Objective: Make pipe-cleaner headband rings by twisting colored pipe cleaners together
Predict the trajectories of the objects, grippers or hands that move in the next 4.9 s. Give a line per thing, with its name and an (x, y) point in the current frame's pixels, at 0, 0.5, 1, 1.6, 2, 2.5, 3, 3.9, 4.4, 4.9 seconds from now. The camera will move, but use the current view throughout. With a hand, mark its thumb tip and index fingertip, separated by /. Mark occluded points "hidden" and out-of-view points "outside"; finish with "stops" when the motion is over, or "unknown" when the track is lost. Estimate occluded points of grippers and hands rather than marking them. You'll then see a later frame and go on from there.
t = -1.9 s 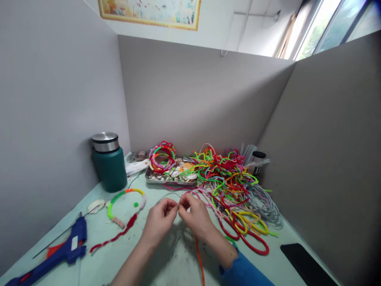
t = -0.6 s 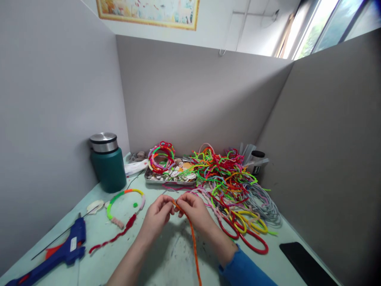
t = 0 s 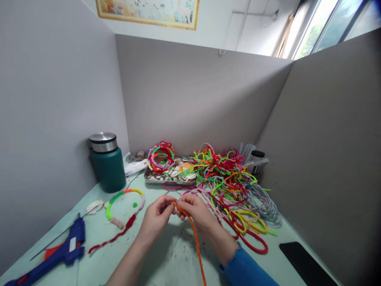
orange pipe cleaner: (197, 242) (197, 242) (193, 241) (196, 238) (202, 236) (211, 234) (209, 234) (201, 236) (197, 236) (198, 236)
thin gray wire headband: (171, 191) (172, 191) (172, 191) (177, 196) stops
right hand: (177, 202)/(177, 209) (177, 201)/(177, 208) (176, 204)/(176, 205) (178, 205)/(176, 205) (178, 204)/(176, 204) (177, 203)/(175, 204) (177, 203)/(175, 204) (175, 207)/(177, 200) (175, 208)/(175, 205) (175, 207)/(176, 211)

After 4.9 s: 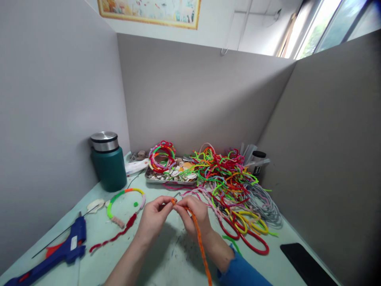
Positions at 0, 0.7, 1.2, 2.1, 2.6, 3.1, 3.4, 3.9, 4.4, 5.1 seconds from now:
orange pipe cleaner: (199, 236) (210, 235) (211, 236) (211, 236) (203, 239) (209, 238) (208, 238) (207, 239) (160, 244) (202, 243)
thin gray wire headband: (177, 194) (178, 195) (179, 196) (179, 197) (178, 198) (173, 198) (168, 199) (168, 194) (170, 192) (172, 193)
left hand: (176, 202)/(176, 202) (175, 201)/(175, 201) (176, 201)/(177, 204) (176, 201)/(176, 202) (175, 203)/(177, 204) (178, 208)/(182, 210) (178, 209)/(181, 212) (173, 205)/(177, 202) (174, 202)/(174, 201) (174, 201)/(175, 203)
right hand: (176, 207)/(177, 211) (177, 204)/(179, 209) (177, 203)/(179, 208) (180, 200)/(181, 203) (183, 200)/(183, 202) (181, 201)/(181, 202) (178, 204)/(180, 205) (175, 210)/(173, 207) (179, 209)/(173, 209) (176, 209)/(176, 210)

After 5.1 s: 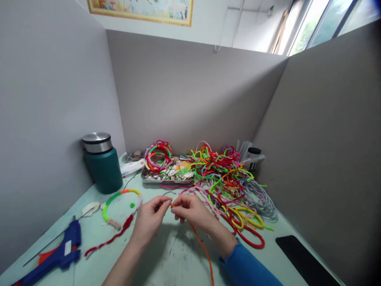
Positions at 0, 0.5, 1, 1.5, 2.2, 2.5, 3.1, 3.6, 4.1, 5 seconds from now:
orange pipe cleaner: (199, 241) (206, 236) (211, 240) (219, 249) (178, 209) (171, 210) (171, 205) (209, 213) (213, 218) (175, 202)
thin gray wire headband: (168, 192) (169, 192) (168, 192) (162, 197) (159, 200) (157, 199) (165, 192) (167, 191) stops
left hand: (171, 201)/(171, 202) (171, 202)/(172, 202) (170, 201)/(170, 202) (176, 208)/(177, 211) (176, 210)/(177, 208) (173, 212)/(178, 212) (170, 202)/(171, 202) (171, 202)/(172, 203) (172, 206)/(174, 207) (172, 202)/(172, 202)
right hand: (172, 208)/(173, 210) (176, 204)/(177, 208) (176, 204)/(178, 208) (180, 200)/(181, 201) (179, 202)/(178, 204) (174, 209)/(175, 212) (174, 207)/(176, 217) (174, 205)/(173, 203) (176, 203)/(173, 204) (176, 203)/(179, 208)

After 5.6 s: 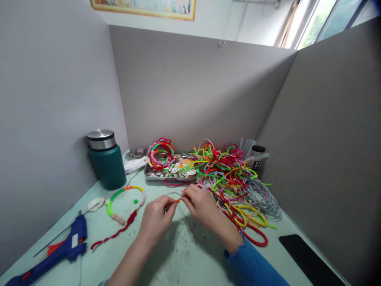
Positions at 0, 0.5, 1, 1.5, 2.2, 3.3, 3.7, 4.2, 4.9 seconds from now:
orange pipe cleaner: (179, 201) (180, 204) (177, 202) (174, 198) (212, 202) (204, 186) (208, 177) (207, 177) (198, 180)
thin gray wire headband: (170, 193) (163, 195) (165, 192) (170, 189) (172, 190) (168, 188) (160, 195) (160, 195) (167, 189)
left hand: (174, 203)/(176, 207) (177, 207)/(180, 209) (173, 203)/(177, 203) (172, 198)/(174, 199) (169, 196)/(171, 196) (170, 196)/(172, 196) (177, 205)/(178, 206) (177, 206)/(180, 210) (170, 198)/(173, 198)
right hand: (184, 198)/(184, 199) (182, 200)/(182, 201) (180, 205)/(180, 208) (179, 203)/(181, 208) (179, 199)/(181, 200) (186, 186)/(182, 189) (186, 187)/(182, 189) (184, 190)/(179, 193) (179, 208)/(174, 214)

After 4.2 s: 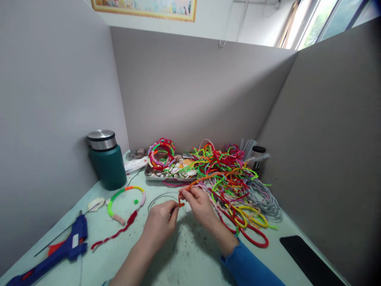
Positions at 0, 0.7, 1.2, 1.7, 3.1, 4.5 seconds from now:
orange pipe cleaner: (207, 177) (199, 181) (197, 185) (201, 185) (201, 195) (202, 208)
thin gray wire headband: (161, 195) (167, 189) (168, 187) (169, 189) (164, 197) (170, 189)
left hand: (177, 207)/(181, 211) (171, 198)/(174, 198) (170, 196)/(171, 195) (171, 196)/(171, 195) (180, 210)/(182, 215) (171, 197)/(172, 196)
right hand: (184, 190)/(180, 194) (179, 209)/(175, 215) (178, 211)/(174, 216) (182, 198)/(177, 200) (183, 196)/(181, 203) (179, 211)/(174, 212)

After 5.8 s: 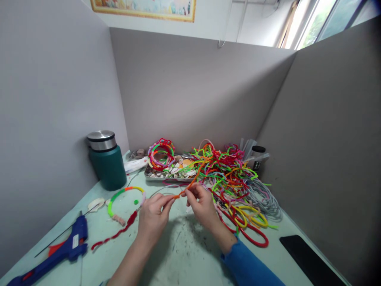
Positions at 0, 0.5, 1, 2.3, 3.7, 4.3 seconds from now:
orange pipe cleaner: (194, 180) (194, 181) (197, 183) (173, 201) (177, 198) (174, 192)
thin gray wire headband: (163, 188) (162, 191) (160, 189) (168, 211) (174, 192) (164, 183)
right hand: (187, 191)/(186, 194) (187, 192)/(186, 194) (182, 201)/(180, 202) (177, 212)/(173, 213) (177, 198)/(175, 207) (180, 209)/(173, 201)

